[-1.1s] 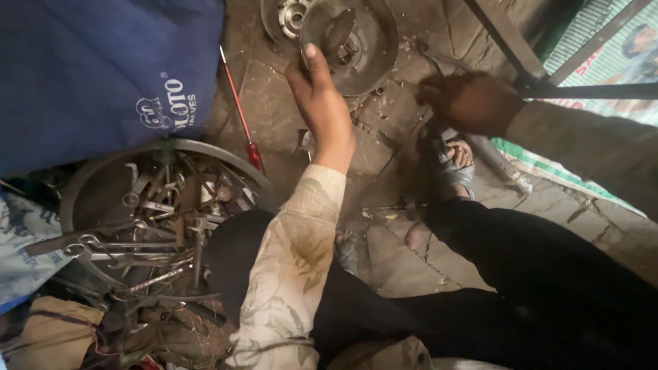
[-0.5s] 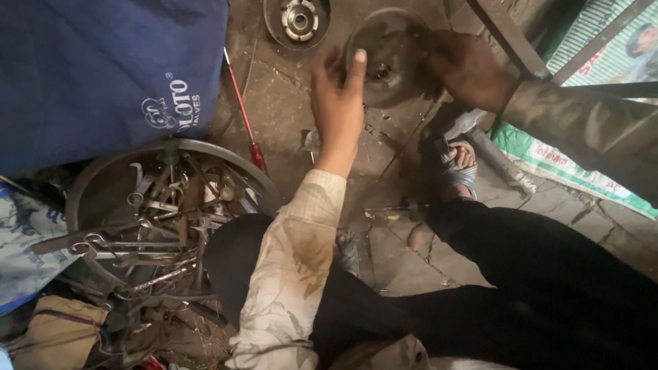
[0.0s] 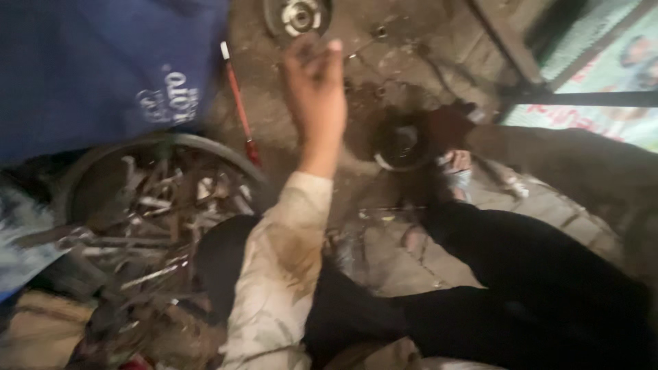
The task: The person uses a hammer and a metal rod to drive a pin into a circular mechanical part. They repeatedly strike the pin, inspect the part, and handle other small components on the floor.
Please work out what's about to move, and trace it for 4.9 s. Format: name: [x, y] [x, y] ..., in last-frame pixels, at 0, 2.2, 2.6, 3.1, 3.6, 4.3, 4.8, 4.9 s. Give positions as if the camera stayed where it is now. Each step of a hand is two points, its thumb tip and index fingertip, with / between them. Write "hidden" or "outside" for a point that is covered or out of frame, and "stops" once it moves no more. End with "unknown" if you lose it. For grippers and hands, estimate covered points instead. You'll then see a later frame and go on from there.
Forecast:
small round metal bowl: [403, 142] [390, 150] [422, 133] stops
perforated metal rotor disc: hidden hidden [369, 64] [459, 129] [474, 139] [460, 123] outside outside
steel shaft rod: hidden hidden [401, 59] hidden hidden hidden outside outside
right hand: [425, 141]/[410, 120] [377, 137]/[371, 135] [386, 106]/[399, 73] [487, 141]/[485, 129] [494, 168]/[485, 152] [461, 174]/[477, 90] [450, 29]/outside outside

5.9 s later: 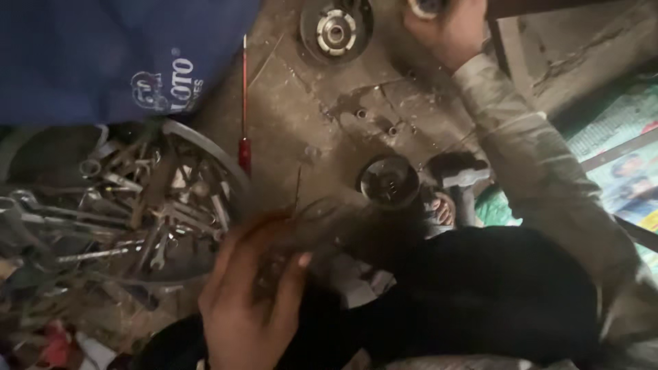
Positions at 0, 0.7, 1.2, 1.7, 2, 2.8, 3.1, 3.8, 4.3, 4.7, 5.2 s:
perforated metal rotor disc: [427, 5] [382, 149] [334, 226] [282, 222] [292, 235] [373, 142] [372, 115] [379, 124] [364, 114] [377, 109] [391, 99]
steel shaft rod: [434, 38] [412, 136] [315, 235] [291, 222] [308, 226] [381, 178] [376, 129] [383, 135] [391, 133] [388, 131] hidden
heavy steel hammer: [465, 190] [465, 190] [465, 190] [465, 190] [465, 190] [457, 208] [459, 206] [419, 215] [374, 233] [359, 224] [410, 229]
left hand: [299, 259]/[282, 230] [320, 249]/[296, 209] [313, 246]/[299, 243] [262, 247]/[249, 247] [282, 263]/[271, 227] [299, 165]/[257, 91] [324, 103]/[365, 81] [349, 110]/[373, 93] [329, 103]/[350, 87] [339, 100]/[360, 86] [373, 98]/[370, 76]
right hand: [407, 18]/outside [383, 198]/[358, 106] [355, 251]/[350, 201] [398, 192]/[393, 190] [408, 144]/[414, 136] [449, 200]/[459, 181] [455, 200]/[466, 182] [436, 196]/[447, 172] [404, 188]/[410, 163] [397, 185]/[402, 157] [414, 188]/[422, 154]

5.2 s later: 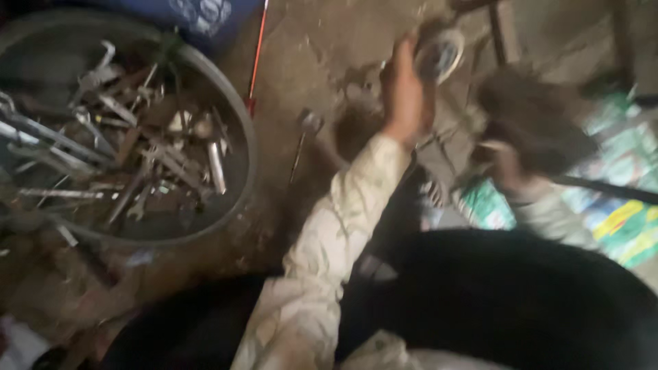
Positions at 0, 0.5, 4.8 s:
perforated metal rotor disc: [440, 57] [386, 86] [280, 53]
heavy steel hammer: [535, 121] [510, 132] [449, 104]
left hand: [425, 51]/[421, 32] [362, 68]/[382, 64] outside
right hand: [470, 132]/[490, 94] [480, 138]/[508, 113] unknown

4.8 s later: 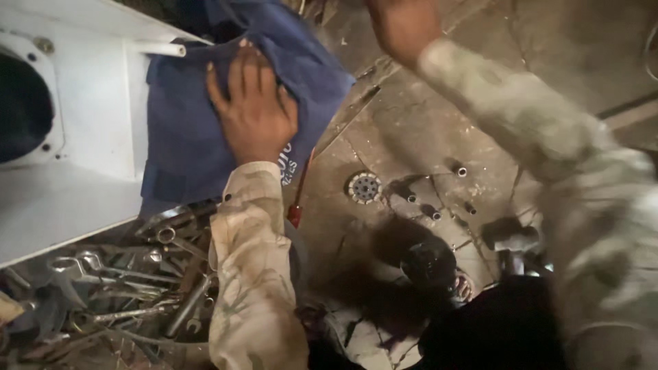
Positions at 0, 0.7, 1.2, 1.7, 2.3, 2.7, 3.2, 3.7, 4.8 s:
steel shaft rod: hidden hidden hidden [495, 192] [440, 204] [434, 203] [455, 214] [472, 200] [461, 268]
left hand: [286, 87]/[264, 54] [279, 86]/[259, 50] [282, 89]/[274, 64] [354, 137]/[336, 124] [436, 188]/[451, 173] [427, 181]/[453, 185] [453, 203]/[468, 224] [473, 217]/[489, 228] [446, 232]/[435, 273]

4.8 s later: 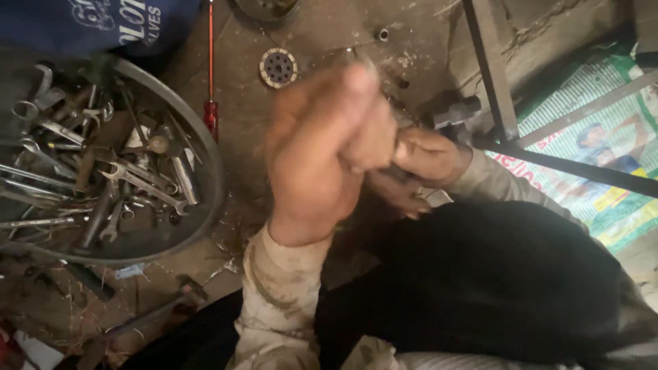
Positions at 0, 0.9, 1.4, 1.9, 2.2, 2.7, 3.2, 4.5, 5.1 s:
steel shaft rod: [389, 134] [381, 117] [104, 178] [377, 116] [328, 84] [278, 58] [256, 58] [371, 64] [398, 51]
left hand: [350, 71]/[342, 144] [284, 31]/[323, 97] [102, 86]/[155, 126] [199, 35]/[252, 118] [136, 25]/[192, 91] [85, 32]/[160, 91] [60, 38]/[144, 88] [329, 13]/[355, 30] [365, 32]/[390, 24]
right hand: [401, 146]/[383, 185] [367, 128]/[389, 105] [392, 142]/[398, 166] [401, 110]/[397, 110] [434, 91]/[440, 81] [433, 78]/[441, 63] [409, 111]/[401, 97] [402, 95]/[383, 87] [419, 92]/[420, 79]

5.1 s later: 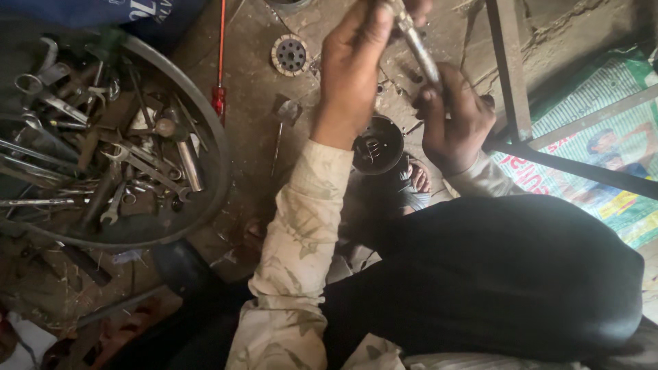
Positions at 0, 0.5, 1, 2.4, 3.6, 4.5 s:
steel shaft rod: [413, 39] [432, 36] [438, 43] hidden hidden hidden
left hand: [380, 17]/[407, 9] [427, 52]/[450, 41] [427, 51]/[456, 46] [272, 152]/[300, 121] [240, 280]/[223, 235] [328, 165]/[328, 166]
right hand: [433, 85]/[435, 70] [461, 83]/[428, 88] [457, 92]/[422, 99] [485, 69]/[488, 75] outside [408, 109]/[403, 101]

